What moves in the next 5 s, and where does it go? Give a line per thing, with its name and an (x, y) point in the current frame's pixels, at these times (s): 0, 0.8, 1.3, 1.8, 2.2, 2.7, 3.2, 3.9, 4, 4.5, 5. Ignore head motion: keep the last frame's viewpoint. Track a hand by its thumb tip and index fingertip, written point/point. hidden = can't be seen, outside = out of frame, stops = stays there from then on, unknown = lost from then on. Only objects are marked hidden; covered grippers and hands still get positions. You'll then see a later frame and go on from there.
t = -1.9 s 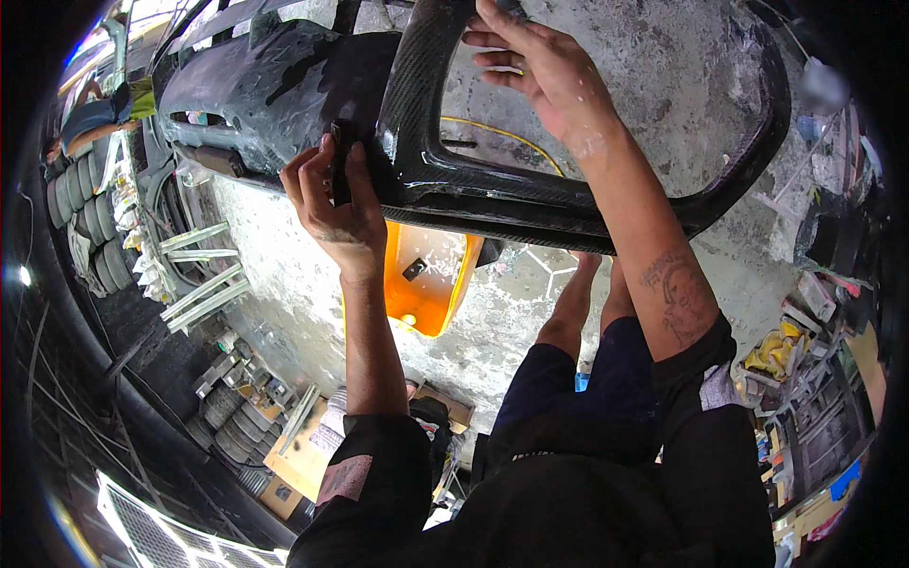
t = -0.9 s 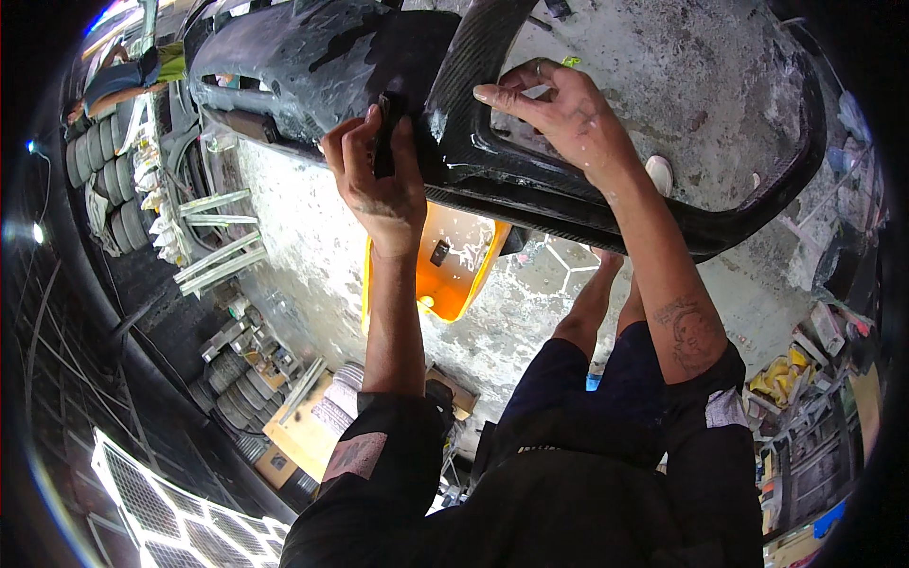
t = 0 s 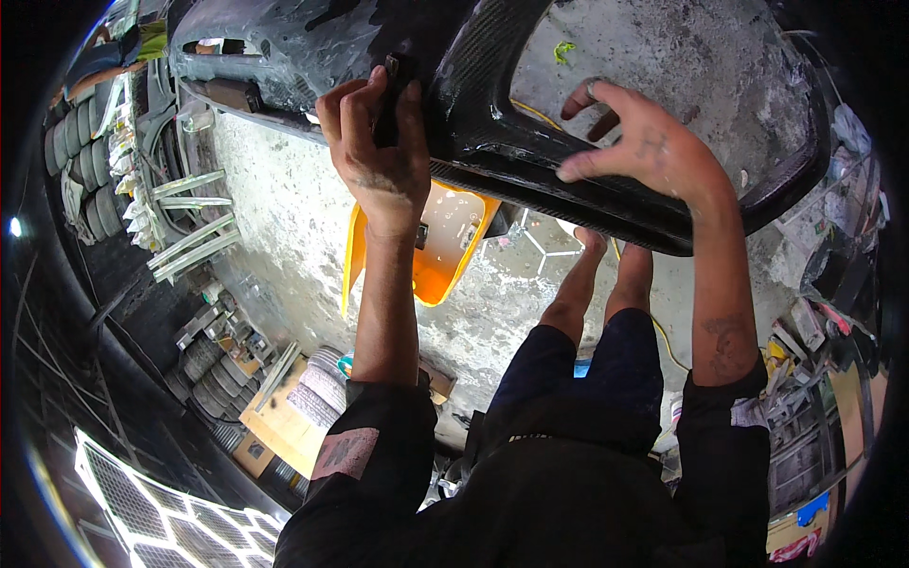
small black sanding block: (391, 99) (391, 99) (389, 99) (382, 108) (533, 123) (533, 122) (570, 157) (544, 127) (570, 148) (582, 154) (560, 125)
left hand: (411, 91)/(388, 76) (410, 93)/(390, 77) (412, 90)/(390, 77) (404, 103)/(378, 81) (533, 149)/(530, 112) (532, 159)/(535, 107) (570, 187)/(576, 146) (549, 153)/(538, 120) (569, 185)/(568, 144) (589, 189)/(583, 146) (579, 163)/(570, 125)
right hand: (568, 164)/(578, 110) (556, 198)/(560, 119) (574, 190)/(561, 127) (587, 198)/(596, 120) (612, 233)/(605, 167) (593, 232)/(587, 158) (601, 215)/(589, 159) (602, 216)/(587, 153) (601, 217)/(588, 155) stops

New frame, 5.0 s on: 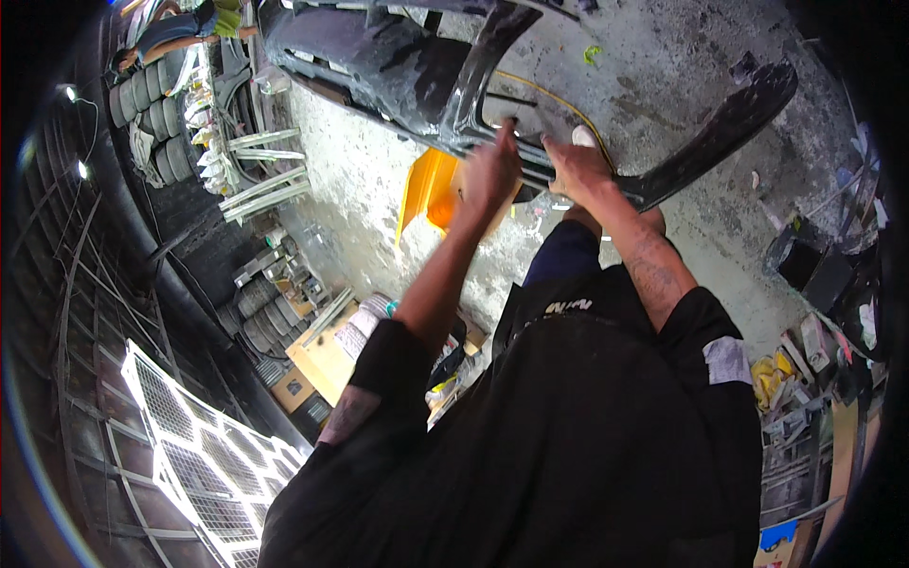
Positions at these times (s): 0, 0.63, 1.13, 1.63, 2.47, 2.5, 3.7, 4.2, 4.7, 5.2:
small black sanding block: (510, 126) (510, 134) (515, 138) (513, 137) (491, 119) (511, 134) (466, 189) (464, 162) (501, 126) (494, 115)
left hand: (520, 148)/(518, 126) (512, 146)/(510, 125) (514, 150)/(514, 127) (509, 143)/(509, 129) (510, 140)/(510, 126) (513, 148)/(513, 134) (469, 189)/(467, 189) (469, 168)/(464, 159) (503, 150)/(507, 135) (497, 132)/(509, 117)
right hand: (556, 183)/(549, 146) (552, 184)/(542, 140) (552, 186)/(549, 150) (550, 185)/(545, 148) (556, 187)/(551, 146) (556, 190)/(552, 149) (576, 189)/(579, 143) (582, 188)/(580, 140) (567, 186)/(568, 138) (556, 185)/(548, 140)

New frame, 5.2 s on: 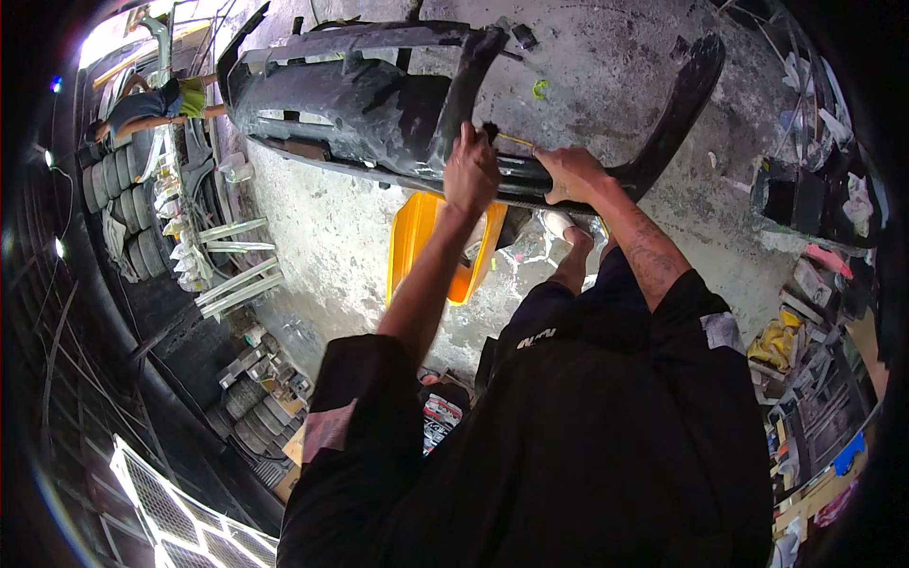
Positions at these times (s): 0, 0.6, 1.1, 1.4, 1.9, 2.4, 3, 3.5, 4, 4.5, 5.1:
small black sanding block: (487, 133) (520, 156) (512, 153) (529, 159) (517, 154) (428, 238) (468, 201) (496, 135) (449, 208) (438, 271) (468, 288)
left hand: (492, 149)/(501, 134) (520, 172)/(522, 158) (513, 169)/(514, 155) (523, 175)/(527, 163) (516, 167)/(520, 155) (430, 248)/(425, 242) (472, 209)/(459, 193) (492, 149)/(501, 136) (452, 218)/(444, 205) (440, 278)/(433, 269) (471, 296)/(462, 287)
right hand: (553, 198)/(538, 156) (561, 196)/(552, 146) (559, 199)/(549, 153) (565, 198)/(556, 152) (566, 199)/(557, 151) (529, 196)/(526, 131) (555, 195)/(553, 137) (588, 197)/(578, 146) (551, 192)/(552, 133) (525, 235)/(515, 183) (535, 139)/(534, 132)

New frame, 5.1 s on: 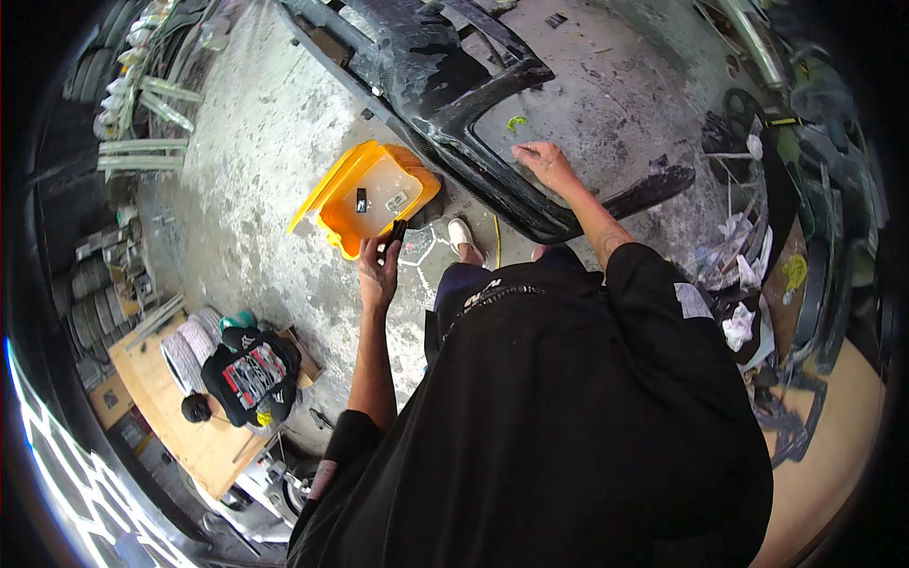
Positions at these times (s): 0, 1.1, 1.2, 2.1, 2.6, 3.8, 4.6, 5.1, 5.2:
small black sanding block: (395, 236) (400, 322) (404, 326) (432, 358) (427, 388) (368, 275) (394, 219) (423, 162) (472, 156)
left hand: (395, 243)/(389, 233) (402, 326)/(394, 323) (405, 326)/(398, 325) (433, 360)/(428, 361) (430, 386)/(428, 388) (368, 278)/(366, 279) (383, 190)/(393, 190) (405, 166)/(418, 156) (457, 159)/(474, 149)
right hand: (515, 152)/(515, 147) (567, 177)/(570, 176) (603, 189)/(605, 190) (571, 165)/(575, 162) (517, 265)/(527, 258) (484, 134)/(492, 93) (453, 109)/(470, 69) (448, 135)/(452, 101) (463, 151)/(460, 119)

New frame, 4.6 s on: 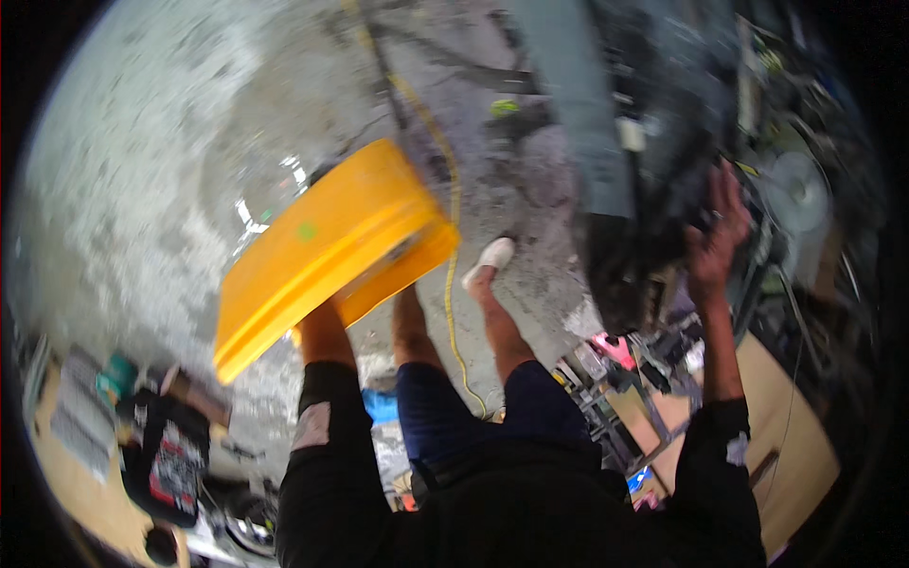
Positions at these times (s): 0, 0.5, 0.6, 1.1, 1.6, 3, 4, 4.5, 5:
small black sanding block: (509, 371) (651, 336) (710, 346) (598, 369) (705, 188) hidden hidden hidden hidden
left hand: (334, 209)/(347, 206) (639, 351)/(646, 322) (703, 354)/(713, 335) (600, 379)/(597, 359) (697, 204)/(714, 165) (472, 451)/(459, 444) (425, 487)/(425, 481) (403, 498)/(406, 492) (403, 531)/(401, 529)
right hand: (685, 227)/(716, 167) (651, 258)/(687, 213) (639, 271)/(670, 234) (640, 326)/(656, 300) (594, 386)/(592, 377) (603, 329)/(603, 321) (314, 428)/(313, 415) (288, 516)/(283, 509) (298, 509)/(293, 501)

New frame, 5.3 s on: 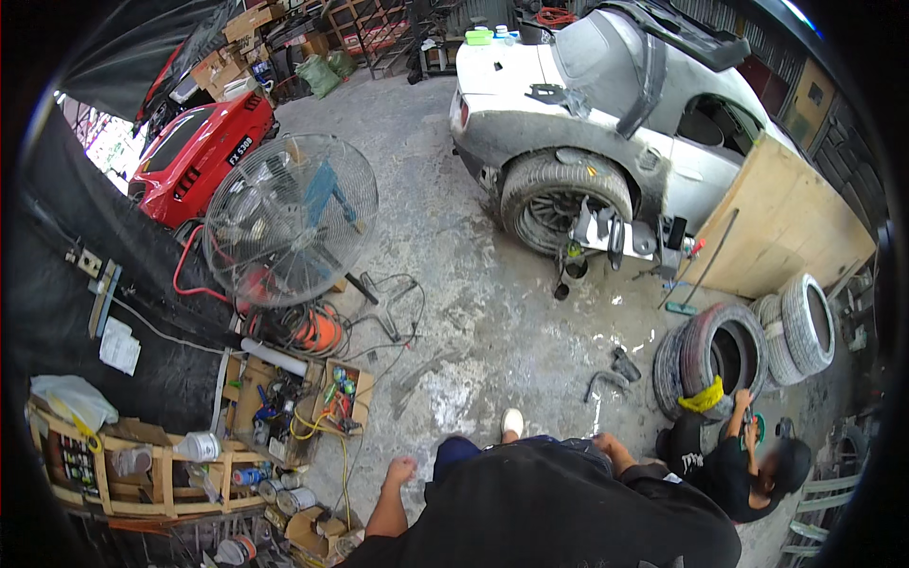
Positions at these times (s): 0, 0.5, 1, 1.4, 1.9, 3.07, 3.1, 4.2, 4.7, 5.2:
left hand: (414, 461)/(418, 464) (406, 322)/(405, 330) (437, 177)/(436, 182) (375, 171)/(377, 174) (385, 172)/(386, 178) (516, 164)/(518, 168) (518, 164)/(519, 168) (529, 329)/(530, 329) outside outside
right hand: (584, 443)/(587, 444) (561, 298)/(563, 306) (549, 229)/(553, 237) (517, 145)/(519, 153) (480, 153)/(484, 161) (488, 173)/(491, 192) (501, 158)/(507, 180) (357, 517)/(354, 536) (352, 381)/(353, 370) outside

